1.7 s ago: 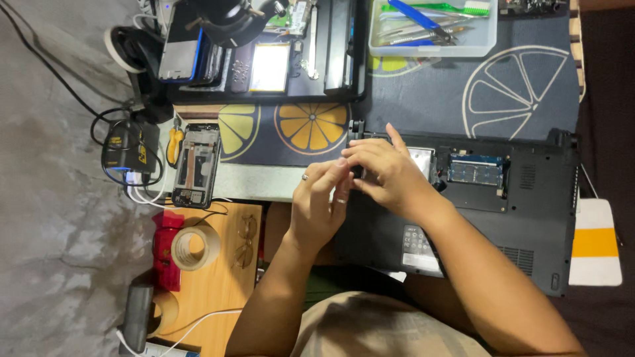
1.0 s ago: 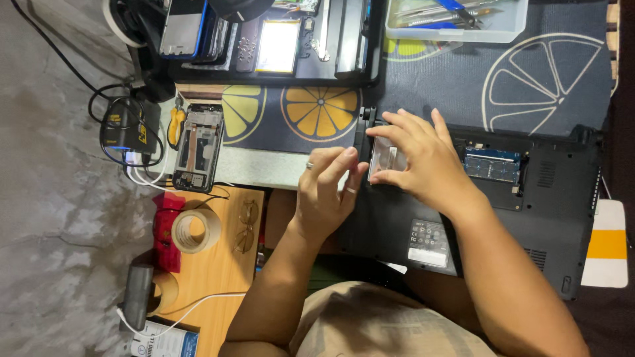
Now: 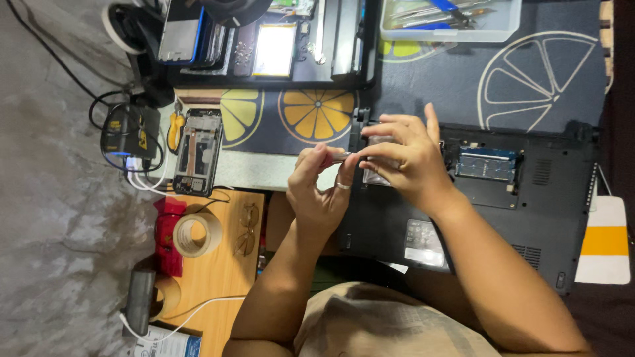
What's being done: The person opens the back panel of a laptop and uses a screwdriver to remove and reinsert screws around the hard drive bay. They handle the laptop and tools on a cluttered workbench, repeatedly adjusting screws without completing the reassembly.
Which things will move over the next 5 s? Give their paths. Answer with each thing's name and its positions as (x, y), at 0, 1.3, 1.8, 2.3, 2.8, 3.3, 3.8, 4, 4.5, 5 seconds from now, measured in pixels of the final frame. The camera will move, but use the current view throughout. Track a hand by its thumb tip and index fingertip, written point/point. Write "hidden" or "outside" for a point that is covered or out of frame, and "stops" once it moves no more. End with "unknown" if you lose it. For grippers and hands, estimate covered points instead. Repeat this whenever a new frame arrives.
red-capped precision screwdriver: (339, 156) (372, 170) (371, 167) (370, 168) (371, 171) (373, 170) (374, 171) (375, 170) (374, 170) (377, 174)
clear plastic toolbox with hinged lid: (450, 16) (450, 16) outside outside outside outside outside outside outside outside
left hand: (351, 159)/(321, 142) (382, 180)/(353, 145) (385, 181)/(356, 149) (383, 180)/(352, 147) (383, 181)/(354, 149) (384, 179)/(355, 147) (387, 181)/(357, 148) stops
right hand: (364, 168)/(364, 153) outside outside outside outside (486, 28)/outside (494, 22)/(462, 1) (500, 19)/outside (492, 12)/outside outside

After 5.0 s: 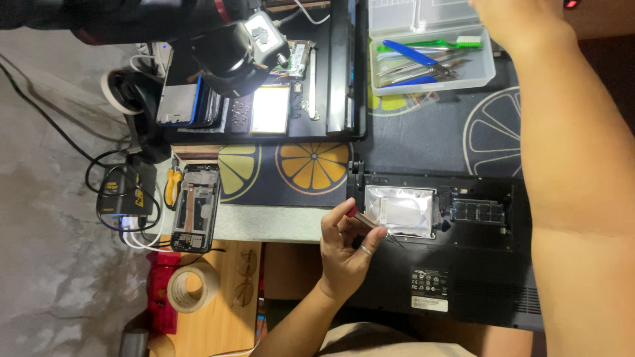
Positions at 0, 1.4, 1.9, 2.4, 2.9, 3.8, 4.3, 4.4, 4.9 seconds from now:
red-capped precision screwdriver: (370, 224) (366, 222) (366, 226) (368, 226) (369, 226) (369, 226) (318, 205) (317, 209) (326, 211)
clear plastic toolbox with hinged lid: (432, 60) (428, 75) stops
left hand: (382, 231)/(353, 201) (379, 233)/(350, 203) (379, 234)/(350, 205) (380, 233)/(351, 204) (382, 233)/(353, 203) (379, 233)/(350, 203) (322, 209)/(283, 194) (320, 209)/(282, 193) (332, 212)/(295, 199)
right hand: (475, 29)/(489, 10) (428, 86)/(420, 83) (445, 112)/(420, 105) (422, 120)/(407, 107) (412, 111)/(403, 103) (468, 97)/(463, 85) (408, 195)/(409, 177) (410, 191)/(413, 175) (411, 180)/(413, 166)

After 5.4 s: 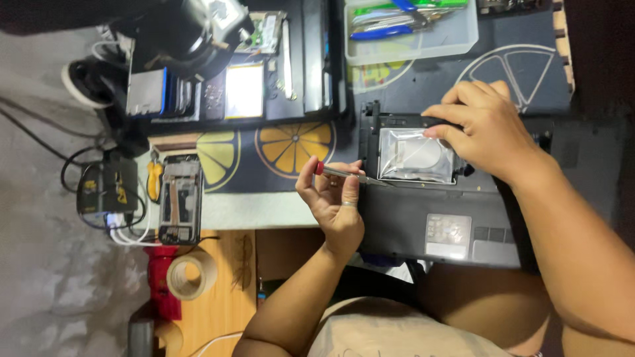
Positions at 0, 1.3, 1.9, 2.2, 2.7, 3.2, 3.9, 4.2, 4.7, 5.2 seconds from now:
red-capped precision screwdriver: (347, 175) (326, 153) (339, 171) (406, 191) (453, 131) (431, 70) hidden hidden hidden hidden
black laptop: (482, 192) (468, 166) (471, 169) (471, 169) (474, 165) (480, 165) stops
left hand: (355, 177)/(316, 157) (328, 159)/(306, 145) (351, 171)/(325, 160) (408, 192)/(395, 186) (450, 136)/(451, 119) (429, 70)/(440, 34) (536, 82)/(572, 43) (522, 87)/(568, 49) (518, 101)/(580, 59) (520, 94)/(575, 53)
right hand: (428, 136)/(428, 118) (356, 171)/(365, 124) (467, 112)/(464, 100) (581, 96)/(578, 87) (563, 114)/(612, 86) (484, 125)/(517, 82) (522, 112)/(546, 79) (523, 110)/(542, 81) (518, 109)/(534, 86) (509, 105)/(517, 90)

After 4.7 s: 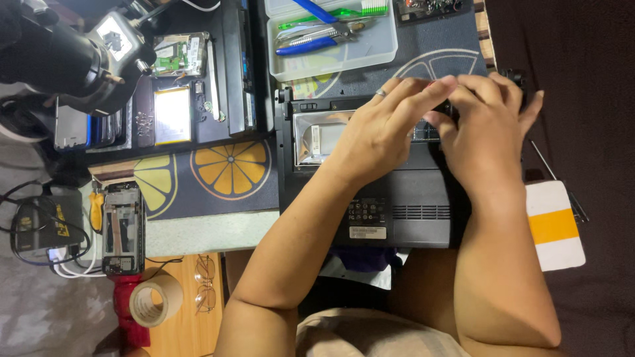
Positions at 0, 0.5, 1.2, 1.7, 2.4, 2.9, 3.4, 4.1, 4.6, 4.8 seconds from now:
red-capped precision screwdriver: hidden hidden hidden hidden hidden (419, 88) (406, 83) (268, 77) (275, 83) (276, 81)
left hand: (413, 111)/(442, 71) (418, 103)/(443, 64) (438, 102)/(464, 66) (435, 102)/(455, 62) (436, 96)/(441, 54) (432, 102)/(425, 60) (418, 87)/(402, 49) (262, 72)/(215, 65) (269, 74)/(223, 61) (271, 72)/(226, 58)
right hand: (429, 115)/(440, 91) (420, 112)/(423, 97) (429, 105)/(431, 96) (427, 106)/(432, 91) (425, 102)/(427, 96) (426, 103)/(427, 95) (423, 106)/(426, 95) (430, 89)/(437, 89) (345, 90)/(343, 86) (350, 93)/(348, 90)

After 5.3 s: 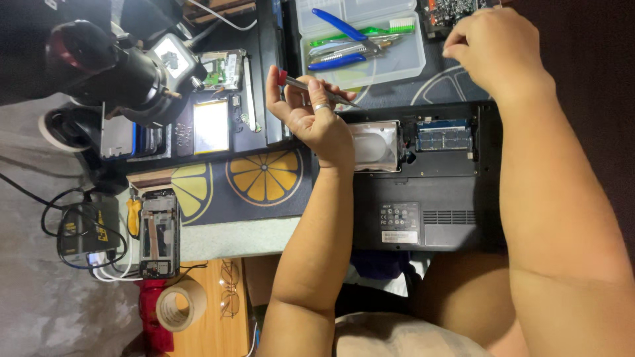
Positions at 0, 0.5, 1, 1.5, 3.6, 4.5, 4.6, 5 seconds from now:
red-capped precision screwdriver: (317, 91) (323, 91) (327, 92) (333, 89) (349, 80) (569, 89) (576, 86) (596, 113)
left hand: (315, 85)/(274, 70) (319, 84)/(278, 67) (323, 82)/(282, 65) (328, 80)/(287, 62) (355, 73)/(318, 49) (578, 90)/(601, 52) (573, 97)/(602, 61) (552, 114)/(623, 85)
right hand: (444, 54)/(449, 55) (456, 61)/(450, 56) (425, 53)/(435, 41) (445, 38)/(447, 34) outside/(607, 2) (542, 122)/(556, 98) (545, 122)/(559, 97) (548, 118)/(562, 103)

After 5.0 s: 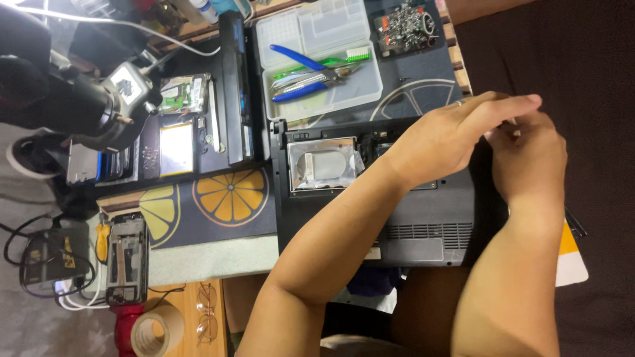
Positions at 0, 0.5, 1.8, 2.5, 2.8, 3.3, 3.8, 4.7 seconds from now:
red-capped precision screwdriver: (515, 124) (512, 123) (507, 106) (508, 105) (510, 105) (514, 104) hidden hidden
left hand: (481, 126)/(529, 98) (479, 128)/(524, 102) (481, 128)/(524, 96) (502, 122)/(536, 99) (491, 121)/(522, 91) (508, 123)/(539, 93) (506, 127)/(548, 95) (496, 122)/(536, 85)
right hand: (489, 128)/(501, 113) (491, 124)/(503, 114) (495, 118)/(502, 116) (492, 111)/(496, 120) (485, 119)/(494, 113) (492, 124)/(496, 121) (496, 114)/(497, 117) (489, 124)/(496, 112)

